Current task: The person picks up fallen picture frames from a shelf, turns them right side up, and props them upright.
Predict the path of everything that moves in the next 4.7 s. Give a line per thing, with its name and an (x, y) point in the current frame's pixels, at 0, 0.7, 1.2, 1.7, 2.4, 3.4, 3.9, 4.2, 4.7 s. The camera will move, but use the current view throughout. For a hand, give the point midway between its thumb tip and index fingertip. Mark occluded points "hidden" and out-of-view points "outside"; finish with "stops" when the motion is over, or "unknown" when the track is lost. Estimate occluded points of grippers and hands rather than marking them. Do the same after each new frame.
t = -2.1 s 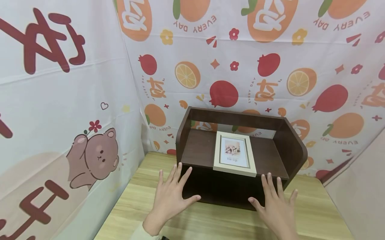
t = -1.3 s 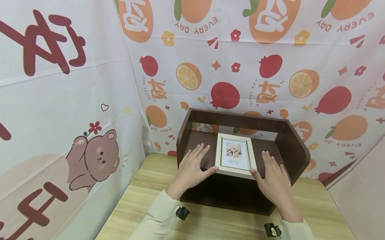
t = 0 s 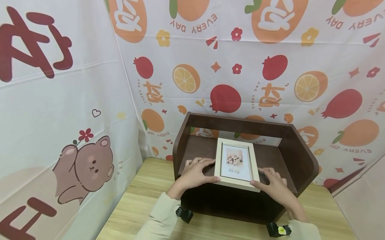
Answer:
cream picture frame: (236, 163) (237, 158) (237, 155) (237, 152) (237, 152) (239, 153) (241, 157) stops
left hand: (208, 170) (206, 169) (206, 165) (206, 163) (205, 163) (205, 165) stops
right hand: (244, 176) (247, 174) (247, 170) (247, 166) (247, 169) (247, 170) (245, 174) stops

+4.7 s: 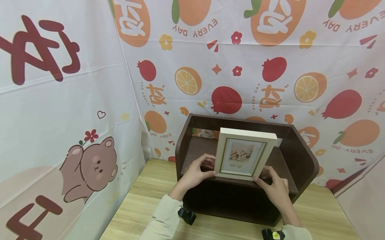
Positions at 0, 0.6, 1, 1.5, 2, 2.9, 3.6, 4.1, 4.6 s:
cream picture frame: (242, 156) (243, 154) (244, 154) (244, 153) (245, 152) (244, 152) (243, 152) (245, 153) (252, 155)
left hand: (207, 167) (207, 169) (209, 171) (210, 173) (210, 173) (209, 173) (209, 173) (213, 173) (224, 177)
right hand: (247, 173) (247, 174) (247, 172) (247, 170) (249, 167) (232, 137) (221, 137) (223, 137) (236, 142)

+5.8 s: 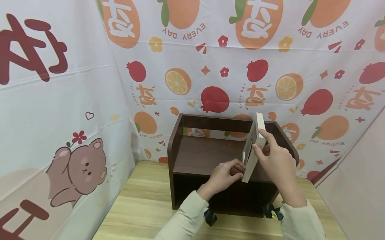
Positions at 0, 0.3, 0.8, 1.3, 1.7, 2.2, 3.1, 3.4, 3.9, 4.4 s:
cream picture frame: (253, 147) (256, 146) (255, 145) (253, 145) (248, 144) (245, 145) (243, 145) (243, 145) stops
left hand: (235, 173) (238, 172) (239, 167) (229, 164) (218, 161) (216, 162) (216, 159) (215, 158) (213, 155) (211, 154)
right hand: (247, 138) (249, 137) (251, 136) (248, 136) (236, 136) (229, 137) (229, 136) (227, 134) (222, 131) (220, 131)

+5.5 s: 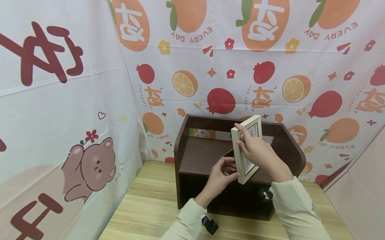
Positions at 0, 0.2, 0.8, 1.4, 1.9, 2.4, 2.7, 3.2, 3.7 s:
cream picture frame: (247, 149) (247, 149) (247, 149) (245, 149) (244, 150) (242, 149) (241, 148) stops
left hand: (228, 167) (229, 167) (227, 165) (221, 163) (218, 162) (214, 160) (212, 158) (210, 155) (209, 154)
right hand: (226, 134) (226, 134) (223, 133) (227, 127) (244, 122) (254, 122) stops

